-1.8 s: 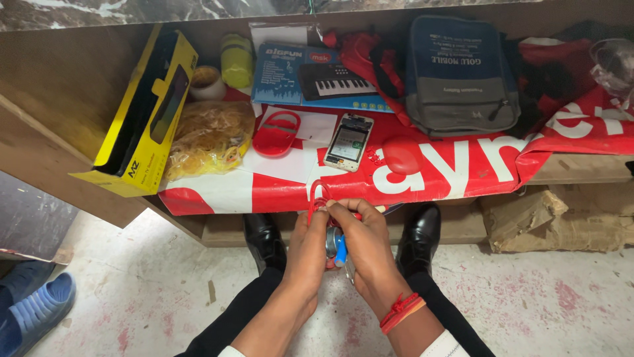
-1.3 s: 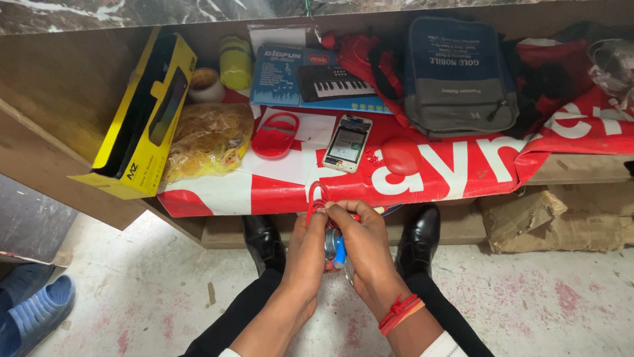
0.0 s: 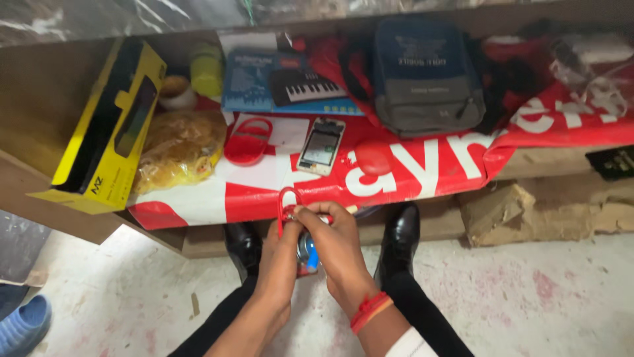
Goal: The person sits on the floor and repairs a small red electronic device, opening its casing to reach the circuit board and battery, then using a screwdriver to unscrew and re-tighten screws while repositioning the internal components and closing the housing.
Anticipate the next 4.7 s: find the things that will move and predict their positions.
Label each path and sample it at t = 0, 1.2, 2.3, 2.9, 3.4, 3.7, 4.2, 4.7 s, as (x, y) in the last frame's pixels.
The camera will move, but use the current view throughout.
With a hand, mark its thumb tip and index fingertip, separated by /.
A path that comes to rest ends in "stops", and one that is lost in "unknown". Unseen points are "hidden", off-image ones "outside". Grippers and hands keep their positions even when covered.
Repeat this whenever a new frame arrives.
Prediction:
open red speaker with circuit board and blue battery: (300, 238) (320, 216) (325, 206) (328, 203) (330, 201) (326, 199) (315, 202) (325, 205)
small red and cream screwdriver: (346, 211) (380, 204) hidden hidden (396, 198) (387, 200) (380, 198) (382, 203)
left hand: (294, 215)/(306, 218) (336, 215)/(323, 192) (332, 211)/(326, 185) (334, 211)/(324, 183) (334, 199)/(324, 171) (332, 194)/(323, 168) (333, 190)/(322, 164) (324, 189)/(309, 164)
right hand: (299, 209)/(302, 210) (337, 204)/(342, 199) (380, 197)/(370, 189) (381, 198)/(372, 188) (358, 195)/(360, 190) (337, 188)/(344, 185) (333, 185)/(342, 180) (337, 201)/(341, 195)

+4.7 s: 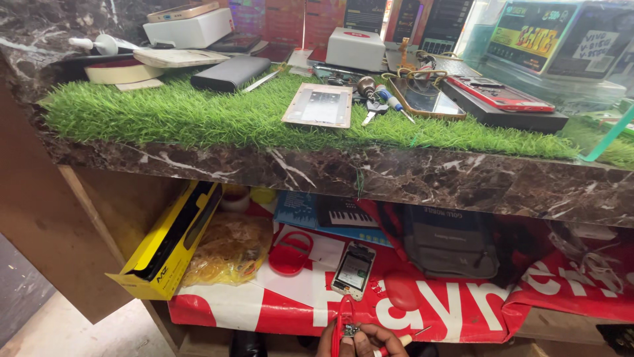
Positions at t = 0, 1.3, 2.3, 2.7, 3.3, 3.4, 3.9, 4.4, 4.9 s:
open red speaker with circuit board and blue battery: (346, 332) (348, 333) (349, 335) (350, 335) (351, 334) (351, 334) (347, 343) (347, 349) (348, 350)
left hand: (350, 316)/(339, 287) (351, 319)/(335, 294) (362, 320)/(347, 292) (364, 320)/(348, 292) (357, 312)/(345, 288) (357, 313)/(346, 289) (347, 340)/(339, 315) stops

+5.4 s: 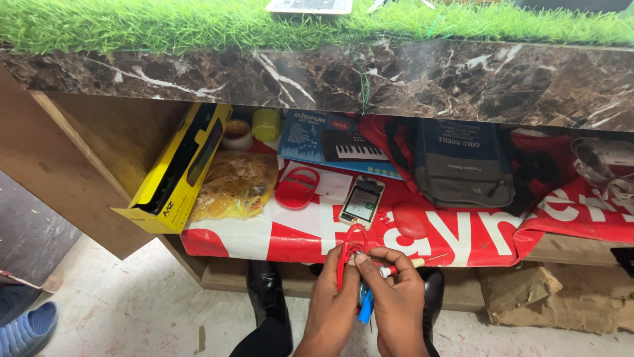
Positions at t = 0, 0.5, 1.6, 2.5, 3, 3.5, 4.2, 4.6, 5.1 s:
open red speaker with circuit board and blue battery: (356, 273) (355, 273) (355, 273) (343, 267) (344, 268) (350, 273) (356, 275) stops
small red and cream screwdriver: (413, 264) (415, 264) (414, 264) (431, 264) (420, 263) (421, 251) stops
flat brown ring: hidden hidden hidden (374, 304) (369, 309) (375, 319) stops
left hand: (354, 260)/(350, 248) (353, 261)/(350, 244) (354, 265)/(352, 246) (326, 251)/(351, 249) (321, 252)/(366, 255) (323, 252)/(362, 253) (334, 254)/(369, 262) (336, 256)/(371, 264) (327, 255)/(366, 256)
right hand: (363, 260)/(368, 250) (363, 261)/(370, 251) (362, 263)/(370, 252) (394, 251)/(399, 242) (389, 250)/(399, 239) (375, 257)/(379, 247) (377, 259)/(382, 251) (381, 262)/(385, 256) (381, 262)/(383, 257)

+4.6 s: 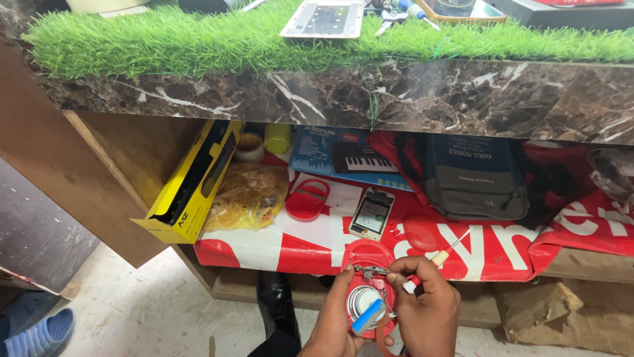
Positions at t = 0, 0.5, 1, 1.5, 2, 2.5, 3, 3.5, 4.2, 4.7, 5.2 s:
small red and cream screwdriver: (435, 263) (434, 262) (436, 264) (436, 264) (436, 264) (438, 263) (438, 266) (438, 264) (427, 263) (418, 265) (421, 262)
flat brown ring: (387, 339) (385, 335) (385, 333) (386, 333) (386, 331) (387, 330) (384, 329) (389, 329) (401, 324) (393, 314) (396, 318)
left hand: (347, 269)/(382, 277) (338, 267)/(377, 269) (350, 269)/(371, 268) (354, 272)/(374, 271) (358, 268)/(374, 270) (358, 266)/(376, 265) (350, 264)/(375, 265) (355, 267)/(374, 266) (358, 263)/(369, 257) (362, 269)/(366, 258) (367, 274)/(371, 260)
right hand: (392, 275)/(396, 269) (392, 275)/(394, 270) (391, 275)/(394, 269) (393, 276)/(396, 269) (396, 276)/(396, 269) (400, 280)/(396, 270) (391, 275)/(394, 264) (393, 276)/(397, 269) (398, 266)/(396, 250) (392, 274)/(388, 251) (391, 274)/(388, 258)

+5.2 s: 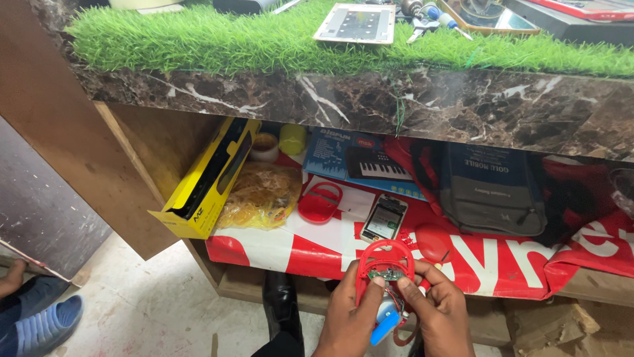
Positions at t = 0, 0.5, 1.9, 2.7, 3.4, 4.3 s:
open red speaker with circuit board and blue battery: (385, 290) (384, 289) (365, 268) (364, 270) (372, 279) (382, 287)
small red and cream screwdriver: (433, 273) (432, 274) (436, 291) (438, 288) (442, 282) (437, 273)
flat brown ring: (406, 328) (406, 331) (399, 285) (387, 287) (379, 293) (390, 310)
left hand: (379, 281)/(383, 267) (373, 277)/(381, 268) (391, 304)/(357, 247) (347, 264)/(355, 253) (363, 273)/(364, 262) (386, 299)/(371, 261)
right hand: (402, 282)/(399, 266) (399, 283)/(396, 266) (415, 288)/(421, 276) (403, 283)/(412, 272) (396, 286)/(402, 280) (393, 289)/(396, 266)

